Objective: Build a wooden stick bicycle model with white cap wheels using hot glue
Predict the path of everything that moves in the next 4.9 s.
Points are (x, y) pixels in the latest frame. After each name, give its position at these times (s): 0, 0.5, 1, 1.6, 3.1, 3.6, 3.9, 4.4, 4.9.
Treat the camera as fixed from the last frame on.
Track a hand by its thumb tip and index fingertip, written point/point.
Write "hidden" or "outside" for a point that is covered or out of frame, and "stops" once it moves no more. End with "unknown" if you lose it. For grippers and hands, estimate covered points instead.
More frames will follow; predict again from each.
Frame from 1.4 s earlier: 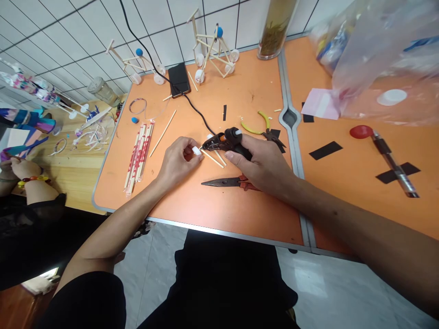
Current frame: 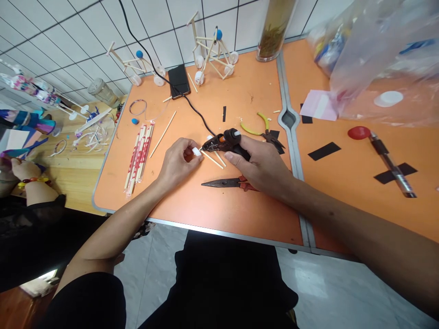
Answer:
black hot glue gun: (226, 142) (226, 142) (225, 142) (226, 142) (235, 145) stops
right hand: (224, 152)/(224, 154) (224, 152)/(223, 152) (225, 152)/(223, 153) (226, 152)/(224, 152) (233, 156)/(231, 148) (231, 156)/(233, 150) stops

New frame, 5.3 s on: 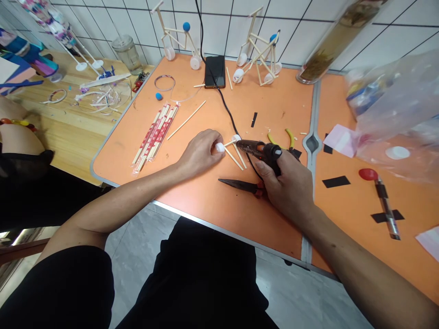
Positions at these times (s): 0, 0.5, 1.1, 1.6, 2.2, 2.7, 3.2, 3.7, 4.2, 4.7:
right hand: (256, 161)/(257, 156) (255, 161)/(256, 156) (255, 162)/(254, 153) (259, 162)/(259, 152) (258, 163)/(258, 147) stops

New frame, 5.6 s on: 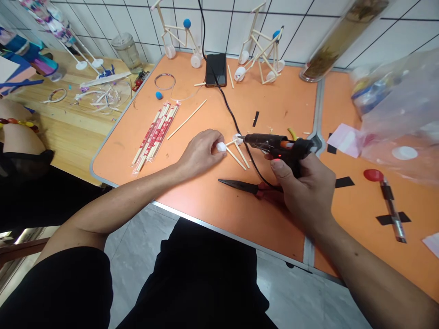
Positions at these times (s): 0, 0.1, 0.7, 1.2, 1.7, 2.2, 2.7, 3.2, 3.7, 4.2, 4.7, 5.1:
black hot glue gun: (283, 148) (287, 147) (325, 127) (326, 127) (305, 137) (296, 143) (306, 136) (317, 137) (311, 143) (325, 130) (389, 105) (328, 103)
wooden stick frame with two white cap wheels: (233, 149) (233, 149) (231, 133) (226, 119) (226, 117) (229, 119) (230, 119) (232, 121) (231, 122) (230, 119) (225, 116) (225, 115)
left hand: (220, 152)/(220, 149) (220, 151)/(220, 149) (229, 139)/(219, 135) (225, 123)/(214, 131) (223, 124)/(216, 132) (227, 123)/(219, 134) (229, 125)/(219, 135) (231, 128)/(221, 134) (230, 131)/(223, 133) (228, 126)/(220, 131) (221, 126)/(217, 128) (219, 125)/(216, 127)
right hand: (271, 159)/(270, 150) (273, 158)/(272, 149) (311, 138)/(300, 143) (311, 137)/(300, 145) (288, 149)/(282, 148) (278, 153)/(273, 149) (288, 148)/(281, 145) (296, 150)/(288, 149) (288, 156)/(279, 151) (304, 144)/(294, 146) (394, 87)/(360, 114) (325, 95)/(324, 107)

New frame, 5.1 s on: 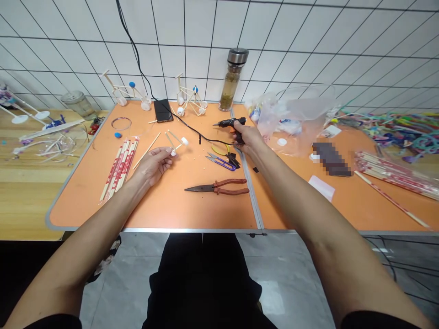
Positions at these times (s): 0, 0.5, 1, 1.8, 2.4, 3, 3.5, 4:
black hot glue gun: (234, 125) (227, 131) (231, 132) stops
wooden stick frame with two white cap wheels: (176, 143) (178, 144) (177, 145) (189, 152) (190, 155) (191, 155) (190, 156) (191, 159)
left hand: (174, 150)/(173, 152) (176, 150)/(174, 153) (176, 150)/(173, 154) (185, 157)/(182, 162) (186, 162)/(183, 162) (186, 164)/(183, 163) (187, 164)/(184, 165) (191, 154)/(184, 151)
right hand: (233, 121)/(235, 127) (226, 137)/(233, 135) (236, 139)/(240, 126) (194, 145)/(192, 138) (186, 148)/(186, 142) (185, 146)/(187, 144) (183, 145)/(187, 146) (180, 150)/(185, 152)

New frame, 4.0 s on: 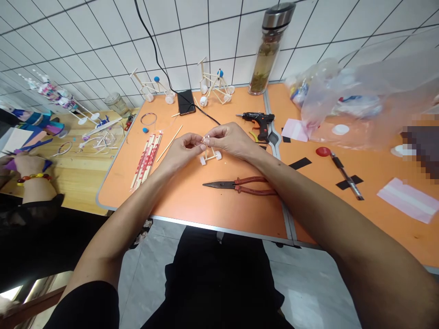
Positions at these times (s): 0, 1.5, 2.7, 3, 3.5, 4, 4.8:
left hand: (210, 147)/(203, 144) (215, 136)/(207, 139) (207, 137)/(203, 139) (207, 137)/(203, 138) (206, 139)/(203, 139) (206, 138)/(199, 139) (205, 131)/(197, 138)
right hand: (197, 144)/(204, 145) (209, 145)/(215, 152) (225, 147)/(224, 151) (236, 141)/(232, 146) (236, 146)/(230, 135) (239, 150)/(230, 146) (238, 146)/(230, 148)

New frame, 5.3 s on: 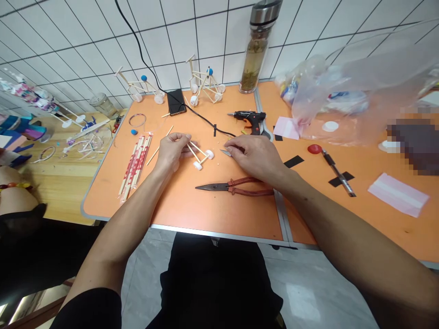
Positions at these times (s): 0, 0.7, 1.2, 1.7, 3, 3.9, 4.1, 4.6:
left hand: (196, 132)/(187, 139) (193, 135)/(188, 139) (189, 137)/(187, 139) (189, 138)/(188, 140) (188, 138)/(187, 141) (188, 130)/(186, 139) (191, 136)/(186, 141) (190, 138)/(187, 141)

